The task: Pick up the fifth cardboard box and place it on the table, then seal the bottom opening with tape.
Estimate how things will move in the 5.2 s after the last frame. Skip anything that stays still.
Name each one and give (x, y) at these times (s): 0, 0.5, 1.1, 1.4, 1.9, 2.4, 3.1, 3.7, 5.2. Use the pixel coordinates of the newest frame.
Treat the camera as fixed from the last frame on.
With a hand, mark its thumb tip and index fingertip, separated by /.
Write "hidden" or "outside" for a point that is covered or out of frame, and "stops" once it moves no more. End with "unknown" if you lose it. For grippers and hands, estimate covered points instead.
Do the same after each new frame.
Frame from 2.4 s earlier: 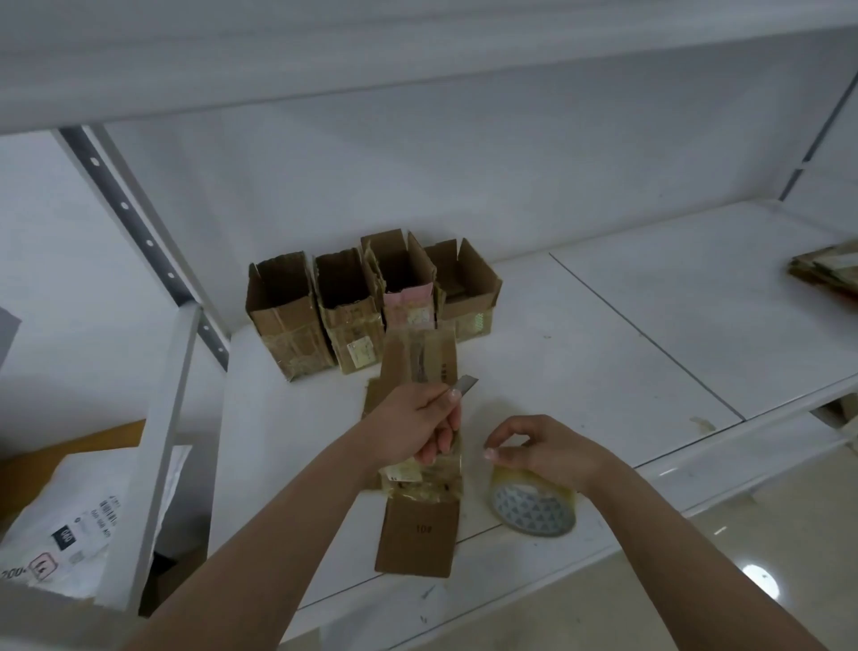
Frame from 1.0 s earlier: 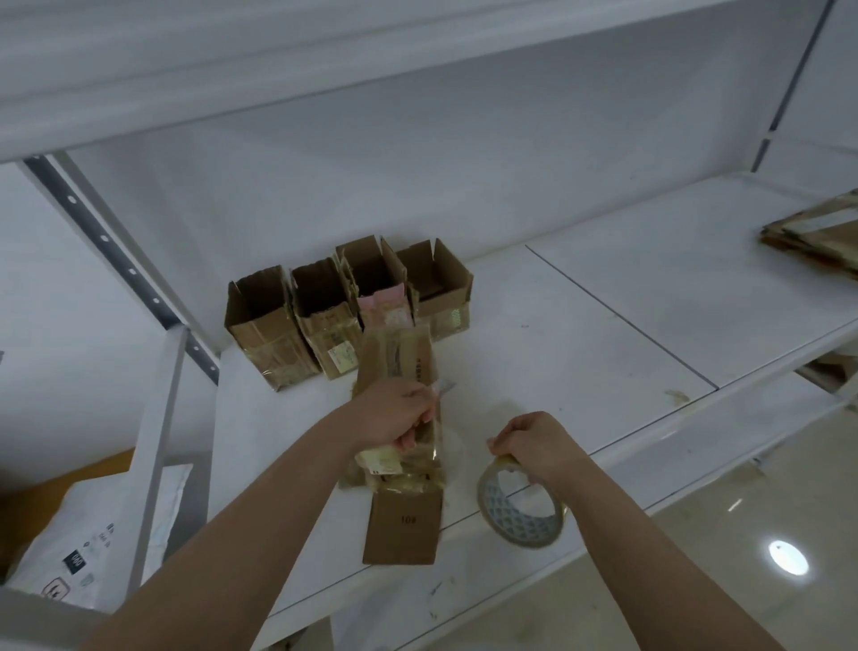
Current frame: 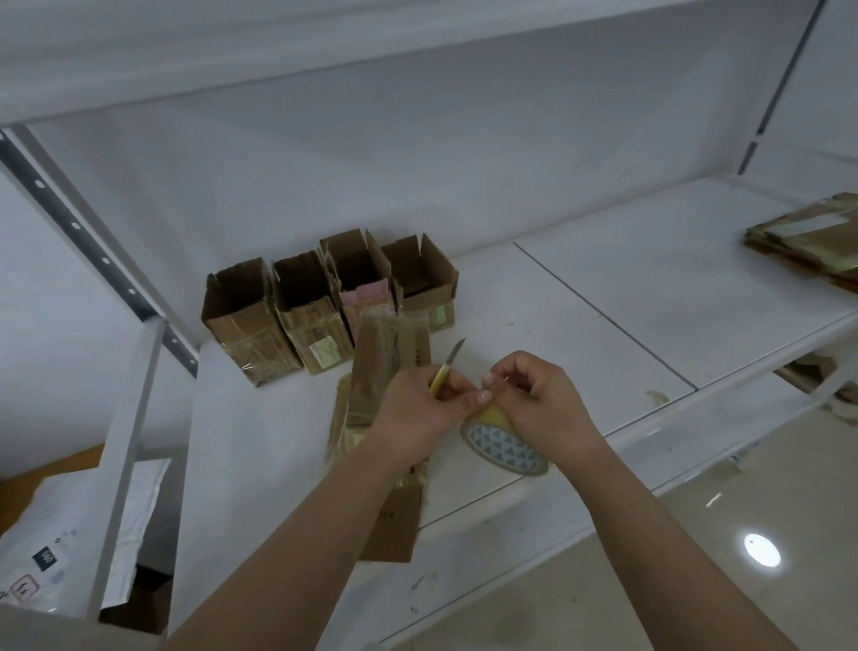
small taped cardboard box marked 10#: (386, 376) (386, 376) (386, 376) (386, 376) (383, 404) (375, 404) (390, 412) (400, 447) (389, 452)
roll of clear yellowish tape: (504, 440) (479, 380) (512, 416) (495, 431) stops
yellow utility knife: (444, 372) (431, 377) (271, 479) (239, 513) stops
left hand: (489, 393)/(474, 399) (488, 382)/(486, 394) (275, 503)/(266, 484) (313, 417)/(320, 387) (316, 396)/(344, 363) (363, 383)/(330, 341) (345, 395)/(341, 339) (343, 376)/(367, 345) (337, 399)/(356, 373)
right hand: (480, 369)/(489, 386) (488, 344)/(503, 322) (497, 423)/(507, 421) (468, 416)/(459, 395) (438, 386)/(413, 391) (393, 392)/(406, 365) (425, 371)/(419, 374) (425, 372)/(419, 403) (403, 397)/(428, 343)

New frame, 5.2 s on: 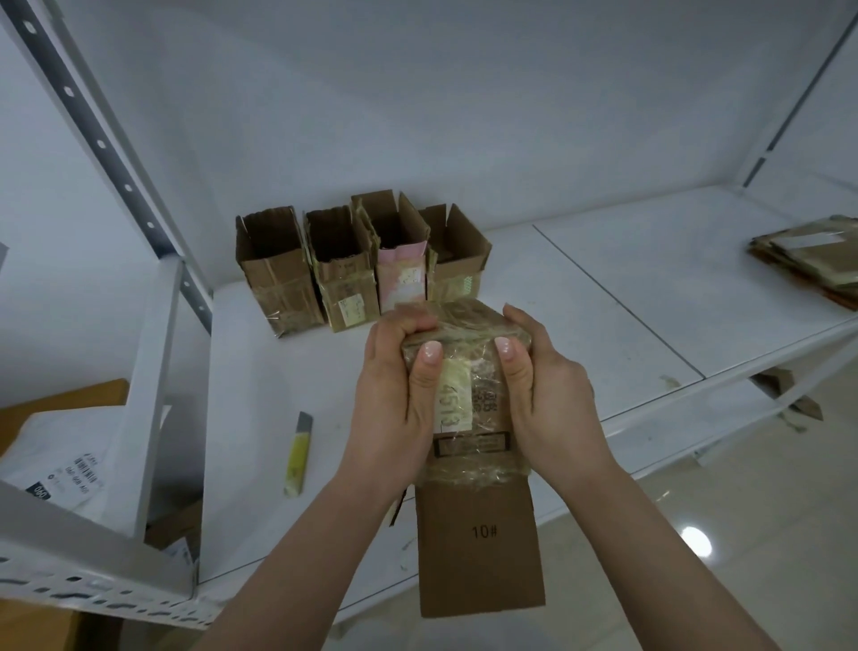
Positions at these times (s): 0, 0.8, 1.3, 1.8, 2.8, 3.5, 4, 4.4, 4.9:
small taped cardboard box marked 10#: (468, 396) (437, 408) (459, 335) (450, 359) (424, 366) (453, 349) (473, 369) stops
left hand: (431, 339)/(433, 320) (470, 379)/(434, 326) (469, 388)/(472, 266) (388, 343)/(438, 270) (411, 411)/(376, 353) (408, 341)/(407, 298) (448, 322)/(438, 281) (430, 303)/(433, 288) (404, 295)/(426, 274)
right hand: (508, 338)/(500, 299) (505, 355)/(486, 334) (588, 292)/(574, 284) (498, 354)/(483, 329) (427, 419)/(466, 351) (480, 360)/(482, 323) (499, 336)/(486, 317) (520, 314)/(480, 322) (559, 305)/(503, 258)

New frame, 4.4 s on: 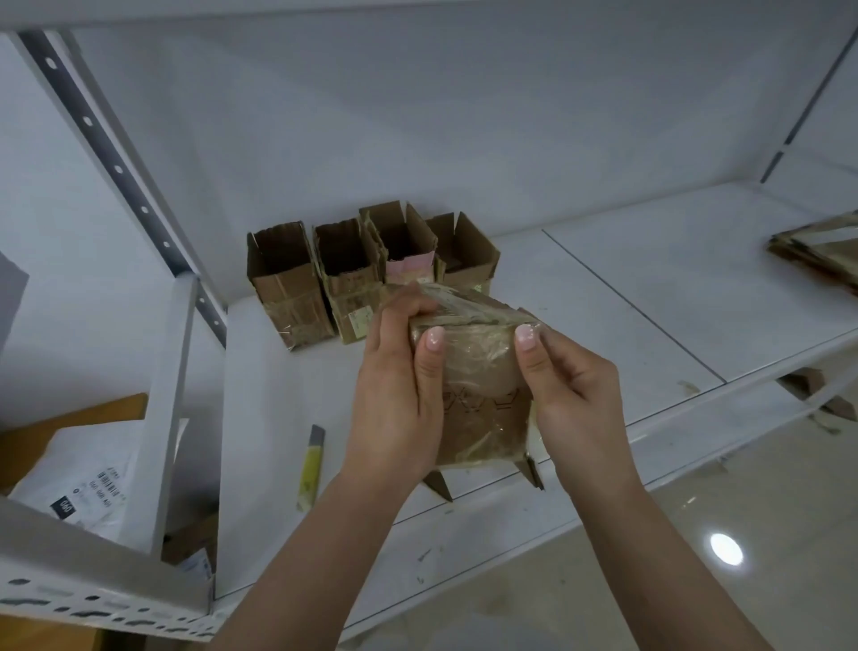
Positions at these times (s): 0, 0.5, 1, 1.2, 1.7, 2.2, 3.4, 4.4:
small taped cardboard box marked 10#: (476, 380) (478, 379) (475, 372) (463, 361) (386, 336) (457, 348) (452, 361) (592, 263)
left hand: (434, 319)/(437, 302) (407, 313)/(429, 290) (426, 318)/(434, 293) (415, 327)/(428, 300) (289, 247)/(335, 263) (335, 225)/(350, 249) (402, 279)/(342, 240) (562, 249)/(568, 274)
right hand: (525, 327)/(486, 335) (563, 320)/(508, 270) (542, 314)/(509, 275) (540, 312)/(489, 286) (523, 353)/(500, 306) (517, 341)/(523, 359) (488, 339)/(495, 359) (639, 262)/(646, 281)

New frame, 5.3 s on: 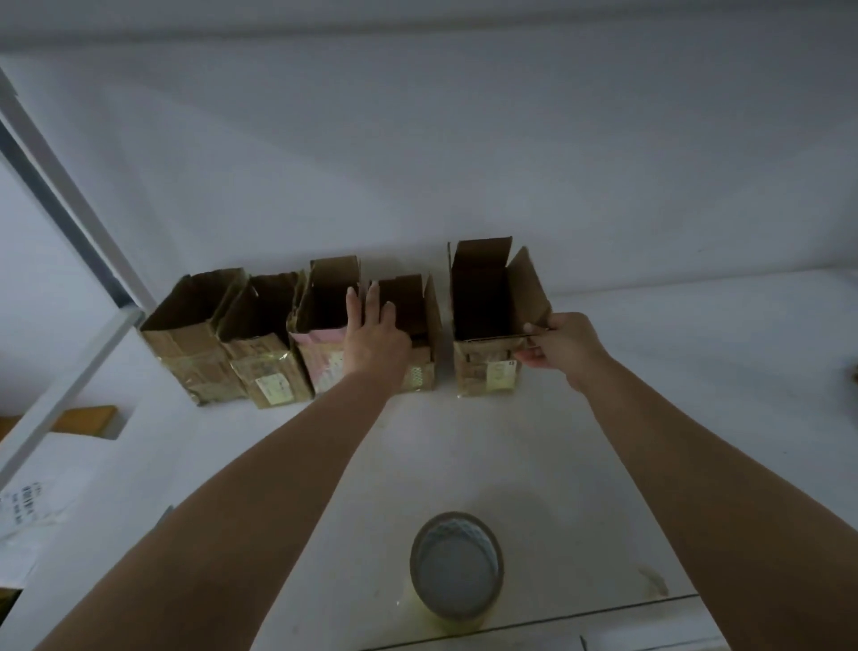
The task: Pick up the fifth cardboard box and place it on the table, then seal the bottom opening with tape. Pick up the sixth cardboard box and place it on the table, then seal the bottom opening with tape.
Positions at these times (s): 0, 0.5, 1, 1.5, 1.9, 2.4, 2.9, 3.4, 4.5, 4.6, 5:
small taped cardboard box marked 10#: (493, 326) (467, 312) stops
cardboard box with white shipping label: outside outside outside outside outside outside outside outside (634, 406) (598, 412) (530, 484)
left hand: (396, 363)/(393, 350) (389, 354)/(395, 330) (536, 405)/(535, 376) (797, 546)/(794, 505) outside outside outside outside (613, 377)/(627, 365) (538, 373)/(564, 378) (318, 479)/(373, 497)
right hand: (526, 330)/(523, 334) (516, 342)/(516, 339) (584, 412)/(581, 377) outside/(855, 524) outside outside outside outside outside (838, 493)/(801, 430) outside/(632, 565)

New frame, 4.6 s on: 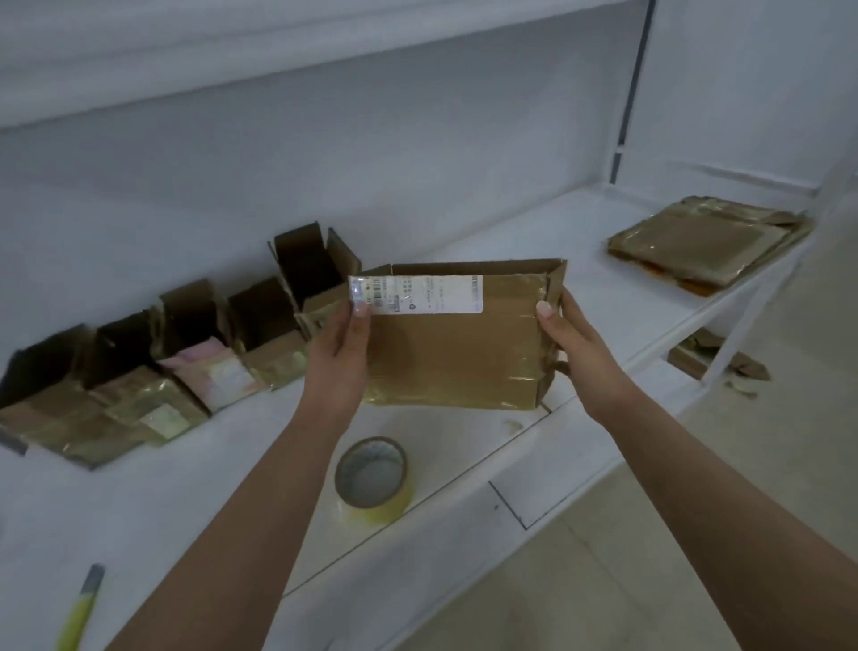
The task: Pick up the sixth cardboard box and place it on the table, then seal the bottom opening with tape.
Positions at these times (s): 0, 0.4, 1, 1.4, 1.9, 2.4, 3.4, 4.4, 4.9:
cardboard box with white shipping label: (456, 336) (399, 442) (212, 486) (192, 512) (204, 528) (197, 539) (196, 538) (176, 555) (179, 555)
roll of clear yellowish tape: (373, 479) (373, 479) (373, 479) (373, 479) (373, 479) (373, 479) (367, 481) (82, 528) (113, 530)
left hand: (360, 297)/(380, 296) (215, 424)/(263, 419) outside/(22, 493) (38, 512)/(58, 492) (82, 529)/(81, 513) (79, 525)/(65, 542) (124, 537)/(183, 469) (33, 496)/(106, 450) (14, 492)/(68, 467)
right hand: (540, 302)/(529, 279) (525, 389)/(453, 392) (297, 411)/(258, 431) (255, 442)/(234, 465) (269, 484)/(265, 443) (273, 484)/(245, 484) (374, 512)/(364, 477) (6, 515)/(84, 521) (65, 485)/(110, 500)

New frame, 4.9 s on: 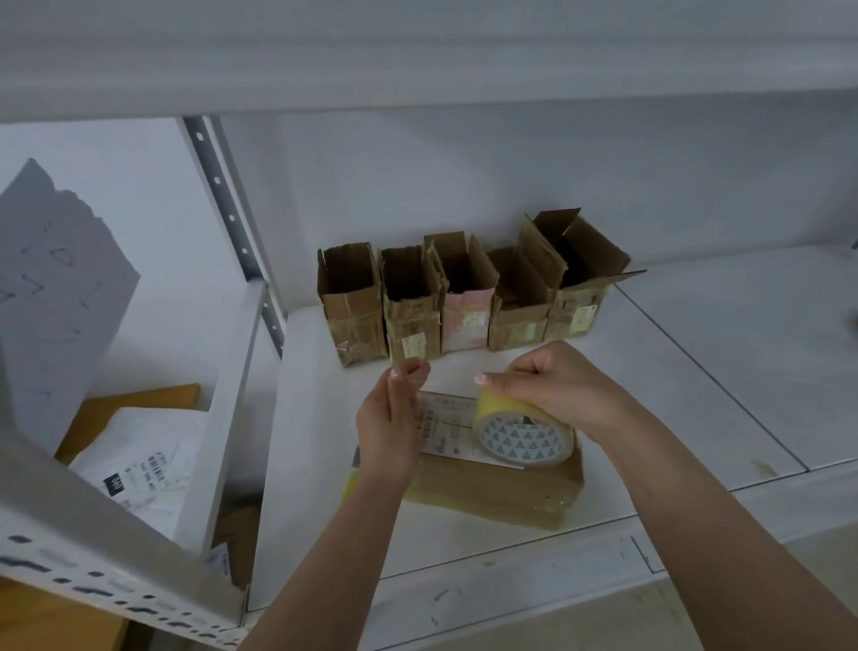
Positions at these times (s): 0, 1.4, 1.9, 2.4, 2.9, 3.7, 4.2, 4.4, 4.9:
cardboard box with white shipping label: (483, 466) (475, 469) (476, 475) (475, 495) (509, 488) (554, 469) (550, 472) (551, 504) (551, 504)
roll of clear yellowish tape: (523, 427) (478, 414) (478, 417) (473, 413) (590, 433) (652, 453) (625, 498) (621, 500) (577, 487)
left hand: (393, 365)/(427, 360) (397, 429)/(408, 423) (387, 460)/(399, 444) (452, 473)/(445, 390) (491, 488)/(439, 389) (557, 511)/(530, 388) (546, 504)/(529, 393) (537, 445)/(512, 370) (335, 483)/(334, 471)
right hand: (470, 376)/(501, 401) (448, 353)/(485, 390) (444, 350)/(489, 386) (483, 361)/(461, 393) (532, 375)/(582, 405) (599, 384)/(631, 416) (581, 439)/(606, 469) (578, 438)/(600, 474) (544, 428)/(558, 460)

